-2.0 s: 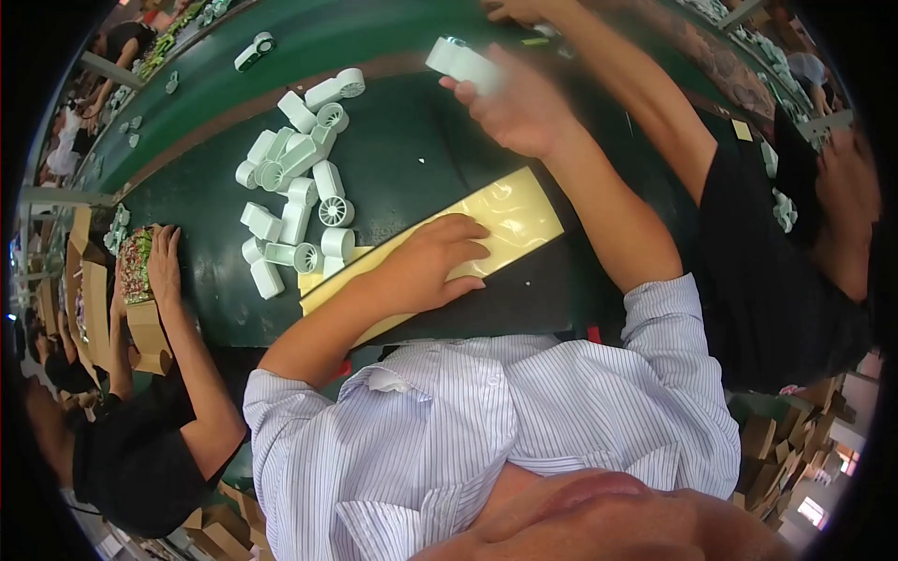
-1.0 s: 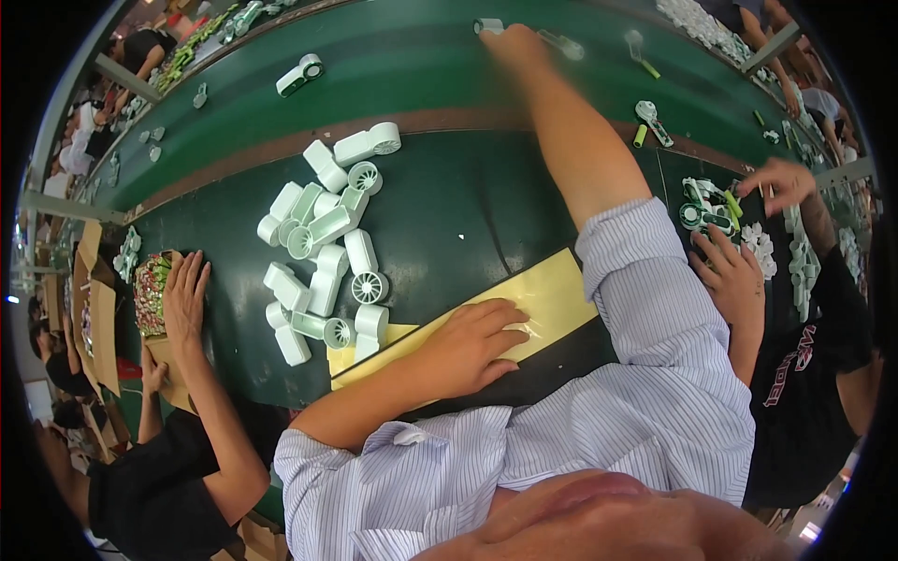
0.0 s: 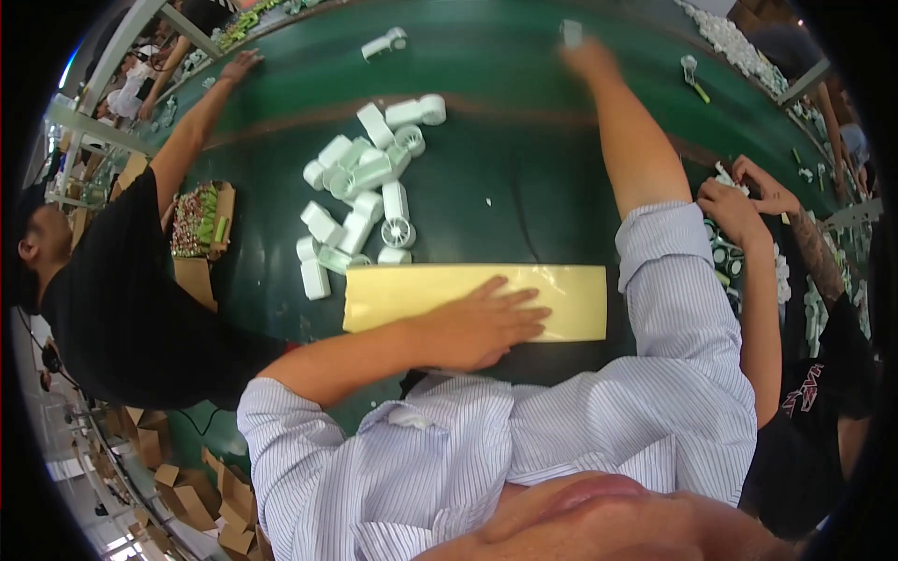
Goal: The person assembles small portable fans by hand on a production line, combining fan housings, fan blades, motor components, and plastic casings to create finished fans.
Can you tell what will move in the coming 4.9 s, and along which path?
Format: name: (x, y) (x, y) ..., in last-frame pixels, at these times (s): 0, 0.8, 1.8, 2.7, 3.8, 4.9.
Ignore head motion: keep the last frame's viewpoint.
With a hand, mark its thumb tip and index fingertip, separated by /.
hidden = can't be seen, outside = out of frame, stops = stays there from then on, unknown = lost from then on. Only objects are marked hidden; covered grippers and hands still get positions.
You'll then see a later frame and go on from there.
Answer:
assembled mint portable fan: (571, 34) hidden (598, 41) (598, 41) hidden hidden
mint fan housing with grille: (415, 111) (415, 111) (439, 137) (481, 126) (458, 131) (552, 219)
fan motor casing with green battery: (693, 76) (693, 76) (693, 76) (721, 81) (601, 264) (572, 243)
fan motor casing with green battery: (557, 28) (557, 28) (557, 28) (712, 95) (539, 180) (539, 180)
long glossy yellow sheet: (477, 302) (528, 319) stops
left hand: (499, 351)/(538, 328) (469, 322)/(470, 271) (391, 278)/(378, 212) (454, 250)/(426, 207) (439, 142)/(437, 116) (573, 245)/(572, 208)
right hand: (558, 45)/(580, 42) (527, 157)/(520, 130) (441, 148)/(421, 118) (715, 92)/(725, 103) (599, 200)/(600, 187) (591, 260)/(593, 249)

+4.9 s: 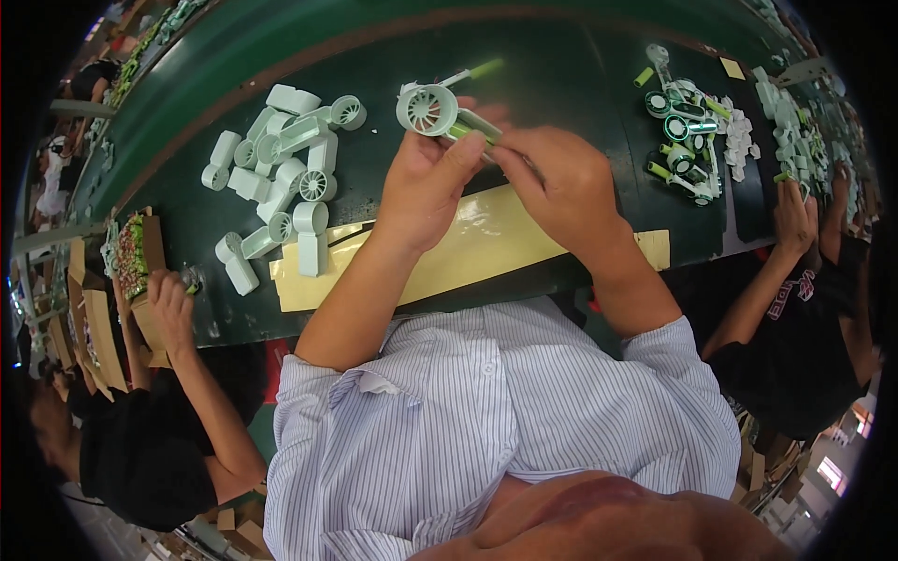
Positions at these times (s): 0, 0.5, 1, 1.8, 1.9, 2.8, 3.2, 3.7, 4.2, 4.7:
mint fan housing with grille: (443, 116) (462, 113) (481, 105) (541, 183) (541, 179) (532, 165) (534, 168) (533, 178) (518, 185) (516, 186)
fan motor casing with green battery: (474, 136) (489, 215) (499, 214) (506, 277) (505, 265) (515, 260) (524, 260) (533, 257) stops
left hand: (477, 138)/(472, 102) (482, 148)/(449, 86) (486, 143)/(452, 102) (515, 211)/(537, 193) (522, 203)/(537, 193) (523, 194)/(525, 180) (522, 196)/(522, 179) stops
right hand: (507, 151)/(505, 138) (521, 131)/(526, 86) (487, 118)/(485, 61) (615, 179)/(606, 156) (613, 177)/(593, 159) (621, 176)/(616, 166) (650, 176)/(643, 155) (561, 196)/(546, 173) (550, 184)/(539, 171) (556, 183)/(544, 174)

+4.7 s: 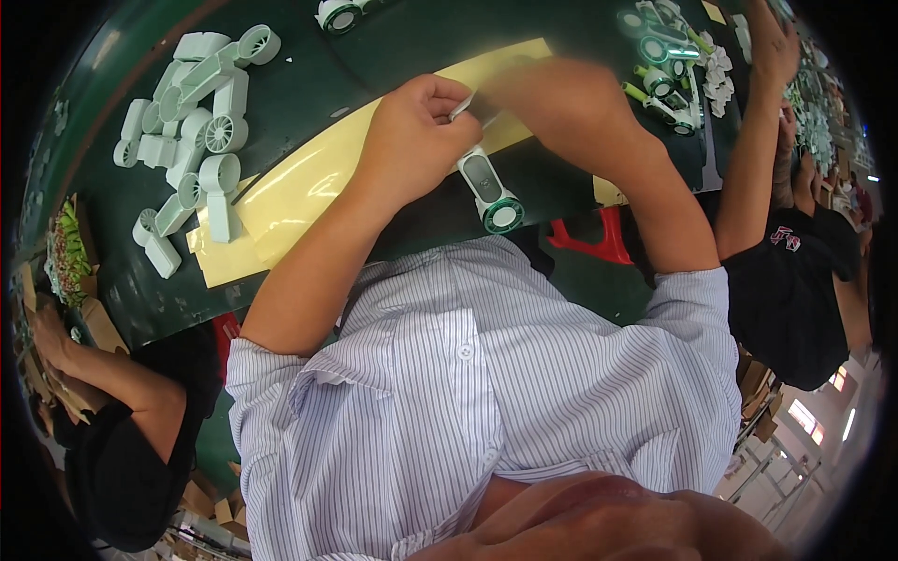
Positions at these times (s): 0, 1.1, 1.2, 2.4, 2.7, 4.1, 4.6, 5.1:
mint fan housing with grille: (464, 104) (465, 109) (465, 109) (486, 78) (476, 68) outside (379, 9) (379, 3)
fan motor casing with green battery: (490, 189) (485, 190) (485, 189) (479, 185) (475, 183) (461, 97) (439, 68) outside
left hand: (471, 118)/(463, 98) (464, 116)/(469, 101) (463, 117)/(469, 100) (468, 104)/(462, 80) (459, 99)/(460, 72) (360, 9)/(416, 3) (349, 31)/(403, 8) (374, 25)/(406, 8)
right hand: (515, 98)/(500, 88) (512, 124)/(499, 112) (509, 125)/(499, 112) (528, 74)/(514, 33) (511, 63)/(494, 24) (558, 29)/(509, 67) (472, 57)/(432, 66) (482, 34)/(468, 7)

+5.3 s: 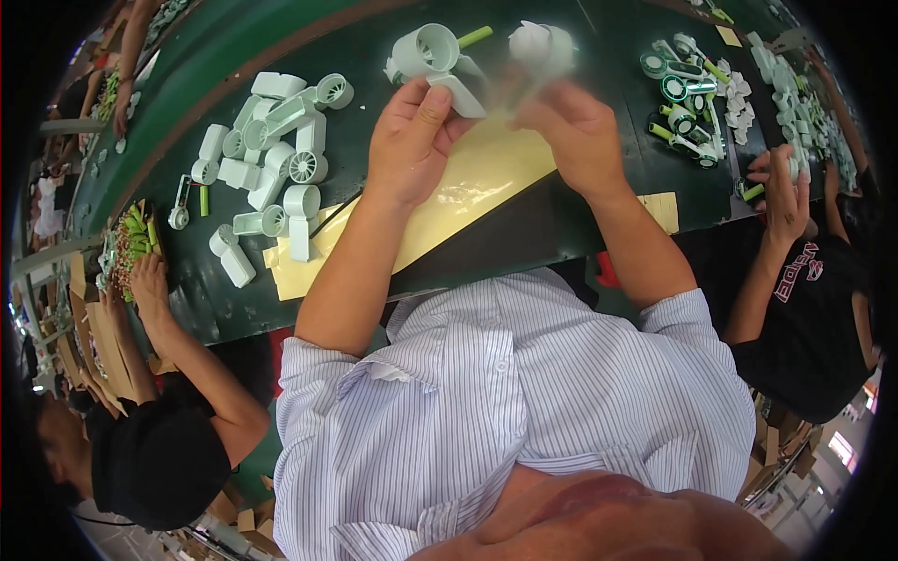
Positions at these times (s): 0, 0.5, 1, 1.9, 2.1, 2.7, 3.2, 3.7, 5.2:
mint fan housing with grille: (439, 66) (444, 67) (451, 68) (451, 70) (435, 90) (484, 100) (484, 109) (481, 110) (491, 137)
fan motor casing with green battery: (533, 63) (537, 62) (516, 66) (484, 68) (469, 91) (479, 125) (481, 133) (475, 131) (481, 117)
left hand: (436, 86)/(461, 70) (443, 90)/(455, 69) (449, 94)/(459, 73) (468, 101)/(465, 76) (468, 103)/(443, 56) (480, 146)/(469, 68) (487, 152)/(477, 86) (488, 152)/(473, 93) (456, 89)/(468, 146)
right hand: (521, 107)/(510, 85) (519, 105)/(508, 85) (511, 113)/(513, 83) (496, 116)/(501, 76) (496, 121)/(491, 82) (524, 132)/(523, 69) (520, 146)/(518, 85) (516, 146)/(510, 91) (517, 112)/(482, 155)

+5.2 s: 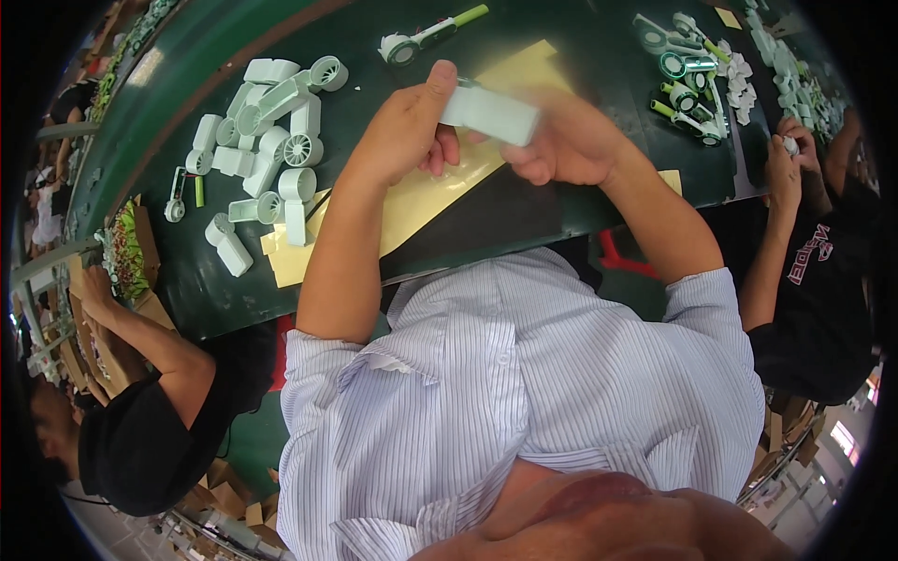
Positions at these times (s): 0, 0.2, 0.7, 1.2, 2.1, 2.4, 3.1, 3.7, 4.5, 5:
mint fan housing with grille: (488, 112) (491, 122) (860, 380) (832, 210) outside hidden hidden hidden hidden hidden
fan motor casing with green battery: (477, 93) (480, 95) hidden (850, 312) outside hidden hidden hidden hidden hidden
fan motor casing with green battery: hidden hidden hidden hidden hidden outside outside (540, 124) (512, 151) (472, 103)
mint fan housing with grille: (274, 104) (274, 104) (274, 104) (274, 104) (274, 104) (274, 104) (274, 104) (300, 83) (450, 63) (422, 20)
long glossy yellow sheet: (428, 175) (428, 175) (428, 171) (425, 164) (410, 151) (408, 155) (443, 185) stops
left hand: (450, 64)/(465, 123) (440, 57)/(472, 114) (481, 88)/(483, 112) (502, 139)/(480, 129) (507, 153)/(489, 138) (500, 170)/(487, 142) (422, 131)/(408, 92) (293, 101)/(281, 66) (463, 84)/(455, 23) (434, 35)/(457, 46)

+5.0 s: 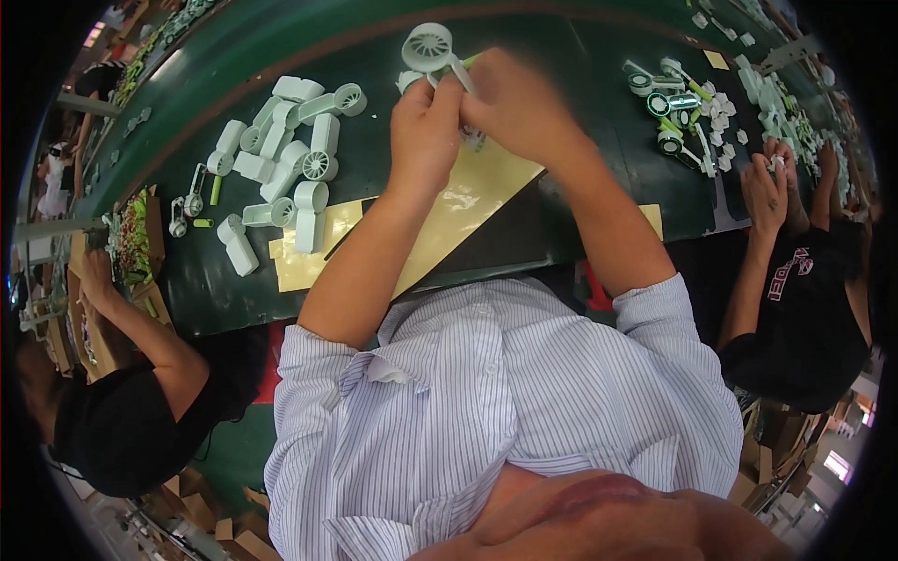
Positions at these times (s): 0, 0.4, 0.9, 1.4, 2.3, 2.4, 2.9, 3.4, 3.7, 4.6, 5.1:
fan motor casing with green battery: (473, 137) (473, 137) (471, 143) (473, 155) (472, 153) (463, 154) (501, 197) (523, 199) stops
mint fan housing with grille: (438, 60) (474, 61) (480, 65) (506, 73) (501, 71) (490, 66) (511, 123) (526, 133) (526, 136) (517, 142) (517, 142)
left hand: (447, 75)/(464, 86) (475, 86)/(485, 99) (478, 101)/(487, 88) (489, 107)/(487, 92) (485, 103)/(491, 90) (475, 101)/(489, 93) (496, 148)/(506, 144) (510, 157)/(503, 142) stops
right hand: (458, 106)/(476, 82) (472, 78)/(485, 34) (485, 72)/(485, 35) (503, 80)/(510, 40) (550, 80)/(555, 42) (576, 107)/(579, 69) (566, 162)/(566, 147) (579, 161)/(573, 146) (574, 142)/(568, 126) (541, 150)/(528, 142) (531, 147)/(531, 126)

